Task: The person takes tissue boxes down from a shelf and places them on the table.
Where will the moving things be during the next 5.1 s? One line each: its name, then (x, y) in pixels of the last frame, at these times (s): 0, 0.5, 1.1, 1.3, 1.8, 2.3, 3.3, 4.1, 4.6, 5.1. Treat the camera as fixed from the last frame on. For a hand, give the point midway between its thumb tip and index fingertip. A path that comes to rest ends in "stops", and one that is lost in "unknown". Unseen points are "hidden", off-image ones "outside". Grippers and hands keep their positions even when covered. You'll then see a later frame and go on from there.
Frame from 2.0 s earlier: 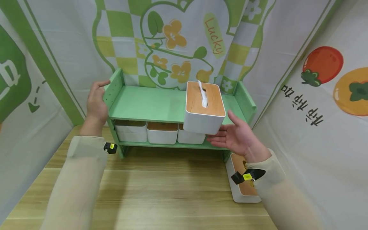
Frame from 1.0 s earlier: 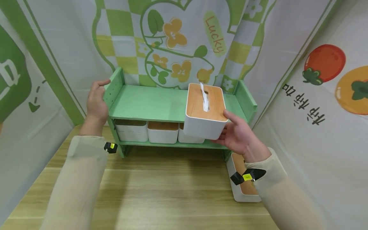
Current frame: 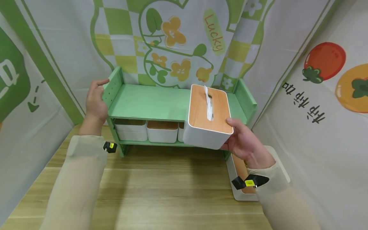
white tissue box with wooden lid and thin protruding tissue: (209, 116) (204, 132) (200, 144) (200, 148) (197, 162) (198, 168) (197, 176) (204, 176) stops
right hand: (216, 117) (214, 131) (209, 143) (207, 149) (204, 164) (204, 171) (202, 179) (208, 176) (200, 170) (183, 179)

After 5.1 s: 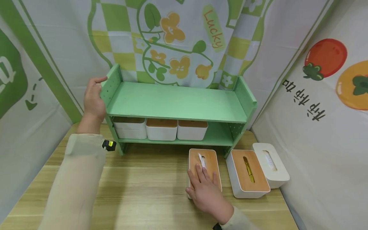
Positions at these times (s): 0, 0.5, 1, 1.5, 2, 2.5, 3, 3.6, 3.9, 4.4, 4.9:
white tissue box with wooden lid and thin protruding tissue: (204, 174) (209, 174) (215, 173) (220, 172) stops
right hand: (183, 177) (189, 178) (195, 176) (199, 176) (201, 176) (202, 177) (202, 177) (204, 174) (205, 173) (237, 130) (247, 105)

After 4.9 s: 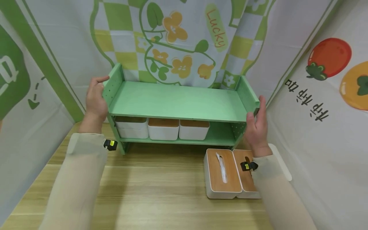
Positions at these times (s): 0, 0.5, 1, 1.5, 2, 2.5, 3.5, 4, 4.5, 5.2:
white tissue box with wooden lid and recessed tissues: (194, 130) (194, 130) (194, 130) (194, 130) (194, 130) (195, 130) (195, 133) (196, 134) (196, 136) (195, 137)
left hand: (101, 81) (101, 81) (100, 81) (112, 90) (172, 143) (192, 134) (193, 135) (203, 133) (204, 139) (177, 139)
right hand: (250, 105) (249, 93) stops

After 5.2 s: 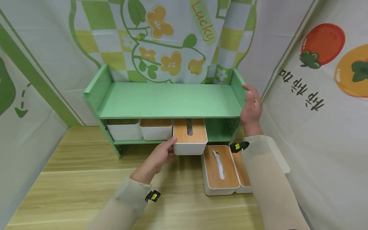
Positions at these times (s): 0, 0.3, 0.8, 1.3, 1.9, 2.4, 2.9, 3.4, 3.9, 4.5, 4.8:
white tissue box with wooden lid and recessed tissues: (190, 135) (189, 136) (189, 137) (190, 137) (191, 145) (181, 157) (162, 169) (151, 173) (150, 174) (151, 173) (161, 172)
left hand: (171, 139) (171, 139) (172, 137) (173, 136) (174, 146) (165, 158) (147, 170) (138, 175) (136, 177) (135, 171) (145, 169)

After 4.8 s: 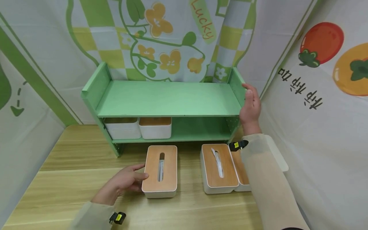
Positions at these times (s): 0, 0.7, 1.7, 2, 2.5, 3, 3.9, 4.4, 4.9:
white tissue box with wooden lid and recessed tissues: (160, 171) (182, 169) (190, 169) stops
left hand: (144, 168) (165, 165) (173, 166) (172, 163) (169, 142) (162, 132) (163, 130) (166, 130) (167, 133)

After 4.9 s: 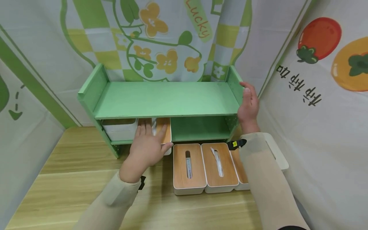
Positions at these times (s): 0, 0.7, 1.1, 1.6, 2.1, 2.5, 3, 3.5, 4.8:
white tissue box with wooden lid and crumpled protruding tissue: (154, 135) (153, 136) (153, 136) (154, 137) (153, 138) (153, 139) (154, 140) (154, 141) (148, 157)
left hand: (164, 134) (134, 136) (137, 140) (134, 138) (135, 137) (137, 136) (139, 136) (138, 138) (133, 158)

